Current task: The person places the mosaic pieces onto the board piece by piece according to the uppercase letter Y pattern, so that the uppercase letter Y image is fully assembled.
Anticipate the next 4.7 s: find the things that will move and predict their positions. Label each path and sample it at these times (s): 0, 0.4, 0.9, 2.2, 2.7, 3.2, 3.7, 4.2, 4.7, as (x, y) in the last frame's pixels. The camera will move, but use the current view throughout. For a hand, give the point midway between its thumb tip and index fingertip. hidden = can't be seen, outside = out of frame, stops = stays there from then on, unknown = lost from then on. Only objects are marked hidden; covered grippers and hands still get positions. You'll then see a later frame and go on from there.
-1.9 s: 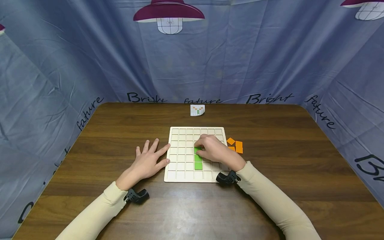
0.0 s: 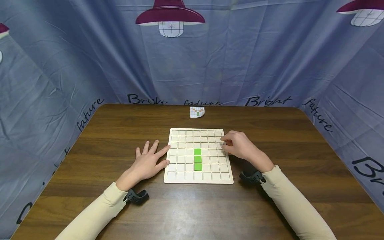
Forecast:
orange square tile: (230, 143) (230, 143) (229, 143) (229, 143) (229, 142) (229, 141) (227, 142) (218, 141) (206, 141)
right hand: (226, 144) (237, 143) (234, 142) (233, 142) (233, 141) (231, 141) (230, 142) (221, 142) (210, 143)

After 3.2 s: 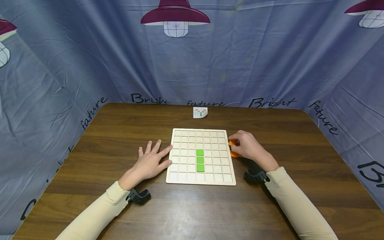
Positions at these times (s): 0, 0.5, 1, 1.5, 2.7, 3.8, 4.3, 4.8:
orange square tile: (232, 143) (230, 143) (221, 142) (209, 142) (193, 144) stops
right hand: (234, 143) (233, 143) (224, 143) (213, 144) (195, 144) stops

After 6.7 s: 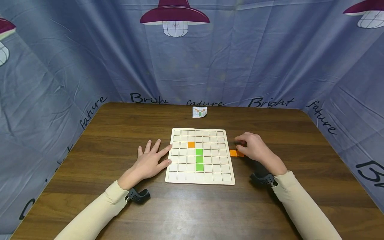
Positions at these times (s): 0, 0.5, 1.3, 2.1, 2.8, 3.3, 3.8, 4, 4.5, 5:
orange square tile: (240, 147) (240, 147) (239, 146) (239, 145) (237, 143) (237, 143) (237, 143) (235, 142) (221, 139) (204, 137)
right hand: (240, 144) (245, 145) (245, 144) (244, 146) (240, 143) (240, 143) (239, 143) (237, 142) (223, 139) (207, 138)

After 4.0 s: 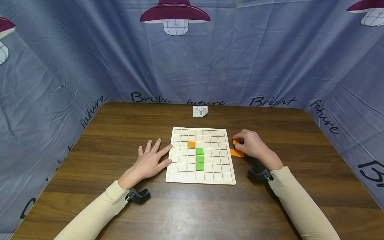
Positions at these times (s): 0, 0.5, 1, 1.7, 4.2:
orange square tile: (236, 141) (221, 138) (204, 137) (190, 137) (184, 137)
right hand: (238, 142) (224, 139) (207, 138) (193, 139) (188, 140)

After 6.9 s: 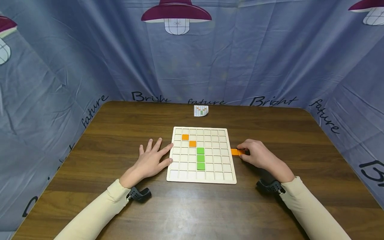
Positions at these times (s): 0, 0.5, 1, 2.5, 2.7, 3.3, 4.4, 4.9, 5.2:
orange square tile: (241, 152) (241, 152) (242, 152) (210, 142) stops
right hand: (243, 152) (243, 152) (243, 152) (212, 145) (210, 145) stops

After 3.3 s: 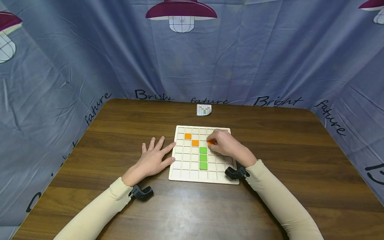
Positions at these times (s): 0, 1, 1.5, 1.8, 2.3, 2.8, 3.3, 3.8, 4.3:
right hand: (212, 144) (212, 144) (212, 145) (212, 144) (213, 144) (220, 144) (234, 146) (240, 150) (239, 151)

